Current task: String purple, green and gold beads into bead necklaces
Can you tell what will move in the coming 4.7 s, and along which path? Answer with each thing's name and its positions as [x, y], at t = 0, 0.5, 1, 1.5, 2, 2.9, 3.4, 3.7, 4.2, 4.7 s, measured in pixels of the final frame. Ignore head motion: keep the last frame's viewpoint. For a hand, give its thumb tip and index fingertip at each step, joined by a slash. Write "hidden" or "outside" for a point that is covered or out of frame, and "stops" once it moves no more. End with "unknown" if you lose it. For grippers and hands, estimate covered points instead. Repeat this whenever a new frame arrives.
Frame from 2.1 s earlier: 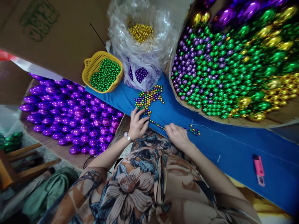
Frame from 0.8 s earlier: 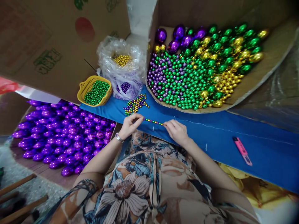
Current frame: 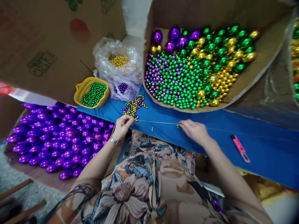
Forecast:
long beading needle: [143, 121] [145, 123] [147, 125] [148, 124] [142, 126] [142, 121] [141, 120] [139, 122] stops
thread strung with small multicolored beads: [179, 126] [201, 128] [201, 128] [195, 131] stops
left hand: [135, 119]/[134, 121] [140, 122]/[139, 124] [140, 123]/[140, 124] [141, 123]/[141, 124] [138, 125]/[139, 127] [136, 122]/[137, 117] [136, 122]/[137, 118] [131, 122]/[131, 119] [130, 125]/[131, 121] [131, 125]/[132, 122]
right hand: [181, 125]/[180, 124] [162, 119]/[158, 116] [158, 121]/[155, 120] [202, 117]/[202, 116] [149, 129]/[146, 127] [148, 125]/[144, 122] [146, 124]/[141, 120] [145, 127]/[140, 124] stops

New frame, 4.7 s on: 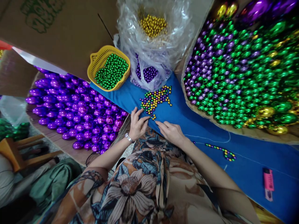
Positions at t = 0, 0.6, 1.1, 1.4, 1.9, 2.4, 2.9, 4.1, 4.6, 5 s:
long beading needle: [154, 120] [157, 121] [157, 121] [156, 121] [155, 120] [155, 120] [157, 122] [153, 113] [164, 107] [158, 113]
left hand: [147, 121]/[149, 117] [150, 122]/[151, 118] [152, 122]/[154, 118] [150, 121]/[151, 116] [150, 120]/[151, 116] [151, 121]/[152, 118] [150, 122]/[152, 118] [148, 116]/[149, 112] [158, 119]/[163, 115] [151, 116]/[151, 113]
right hand: [160, 128]/[156, 122] [164, 129]/[159, 123] [165, 130]/[160, 124] [162, 129]/[157, 122] [160, 128]/[156, 121] [161, 128]/[156, 120] [163, 131]/[159, 124] [160, 123]/[154, 115] [168, 118]/[165, 109] [164, 123]/[161, 116]

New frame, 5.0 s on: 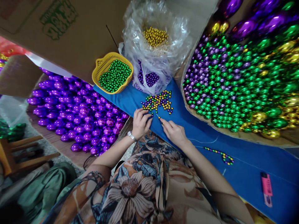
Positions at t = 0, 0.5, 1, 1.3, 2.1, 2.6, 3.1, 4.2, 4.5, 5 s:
left hand: [151, 119]/[152, 116] [156, 119]/[158, 115] [150, 119]/[151, 116] [149, 120]/[151, 116] [149, 120]/[151, 117] [150, 124]/[154, 118] [152, 120]/[154, 113] [154, 115]/[156, 109] [155, 117]/[156, 113] [147, 116]/[148, 111]

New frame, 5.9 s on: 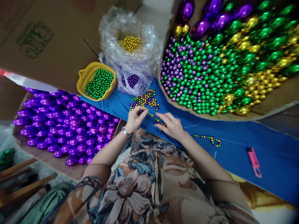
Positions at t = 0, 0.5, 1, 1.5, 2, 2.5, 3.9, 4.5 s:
long beading needle: [156, 118] [171, 123] [218, 120] [255, 125] hidden hidden [255, 108] [245, 113]
thread strung with small multicolored beads: [210, 138] [210, 138] [200, 130] [211, 138] hidden hidden [244, 133] [246, 134]
medium light purple bead: hidden hidden hidden hidden hidden [211, 56] [258, 123] [249, 125]
large green bead: hidden hidden hidden hidden hidden hidden [248, 90] [258, 87]
left hand: [149, 110]/[147, 111] [167, 116]/[161, 115] [221, 111]/[216, 106] [274, 105]/[281, 96] [187, 56]/[189, 54] [214, 53]/[213, 52] [249, 95]/[247, 87] [266, 92]/[264, 80]
right hand: [156, 125]/[156, 114] [173, 131]/[172, 119] [228, 131]/[220, 117] [283, 142]/[259, 135] unknown

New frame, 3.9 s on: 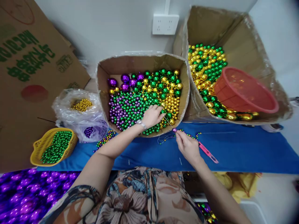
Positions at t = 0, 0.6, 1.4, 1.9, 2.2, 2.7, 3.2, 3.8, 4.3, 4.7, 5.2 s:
long beading needle: [168, 122] [166, 127] [166, 130] [164, 132] [163, 132] [163, 133] [161, 134] [162, 135] [170, 131] [172, 131] [166, 123]
medium light purple bead: [175, 130] [172, 134] [169, 135] [168, 136] [167, 137] [167, 137] [164, 138] [165, 138] [172, 134] stops
large green bead: [163, 112] [156, 114] [160, 122] [158, 125] [158, 125] [156, 127] [153, 129] [156, 130] [168, 129] stops
left hand: [164, 115]/[163, 110] [159, 116]/[158, 109] [163, 126]/[161, 117] [161, 128]/[159, 119] [159, 130]/[159, 121] [157, 130]/[158, 122] [156, 133]/[156, 124] [159, 135]/[160, 125] [170, 104]/[173, 103] [174, 99]/[177, 99] [162, 113]/[163, 111]
right hand: [177, 135]/[175, 132] [176, 139]/[173, 135] [173, 139]/[169, 136] [172, 141]/[168, 137] [171, 142]/[168, 138] [170, 142]/[167, 139] [168, 144]/[165, 140] [168, 143]/[165, 140] [175, 139]/[172, 135] stops

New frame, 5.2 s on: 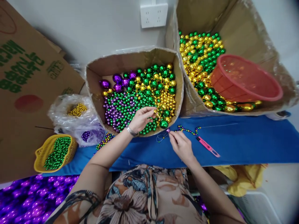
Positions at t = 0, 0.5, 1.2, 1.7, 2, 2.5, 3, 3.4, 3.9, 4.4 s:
long beading needle: [161, 121] [159, 124] [164, 141] [158, 136] [155, 134] [151, 131] [153, 134] [155, 135] [156, 138] [157, 139]
large green bead: [164, 125] [161, 127] [161, 145] [161, 150] [161, 150] [160, 150] [160, 149] [160, 148] stops
medium gold bead: [155, 112] [153, 115] [162, 140] [159, 145] [159, 144] hidden hidden hidden hidden hidden
extra-large shiny purple bead: [118, 88] [118, 88] [118, 88] [119, 87] [121, 86] [138, 115] [139, 115] [147, 125] [148, 129] [148, 133]
left hand: [155, 111]/[156, 109] [153, 116]/[153, 113] [162, 141]/[163, 141] [125, 91]/[124, 87] [125, 89]/[120, 82] [130, 108]/[139, 109] [133, 111]/[138, 110] [143, 126]/[146, 117] [143, 131]/[147, 121] [146, 139]/[148, 123]
right hand: [171, 136]/[168, 133] [169, 138]/[166, 135] [169, 147]/[166, 141] [162, 142]/[158, 140] [161, 141]/[156, 136] [160, 143]/[156, 138] [160, 144]/[157, 140] stops

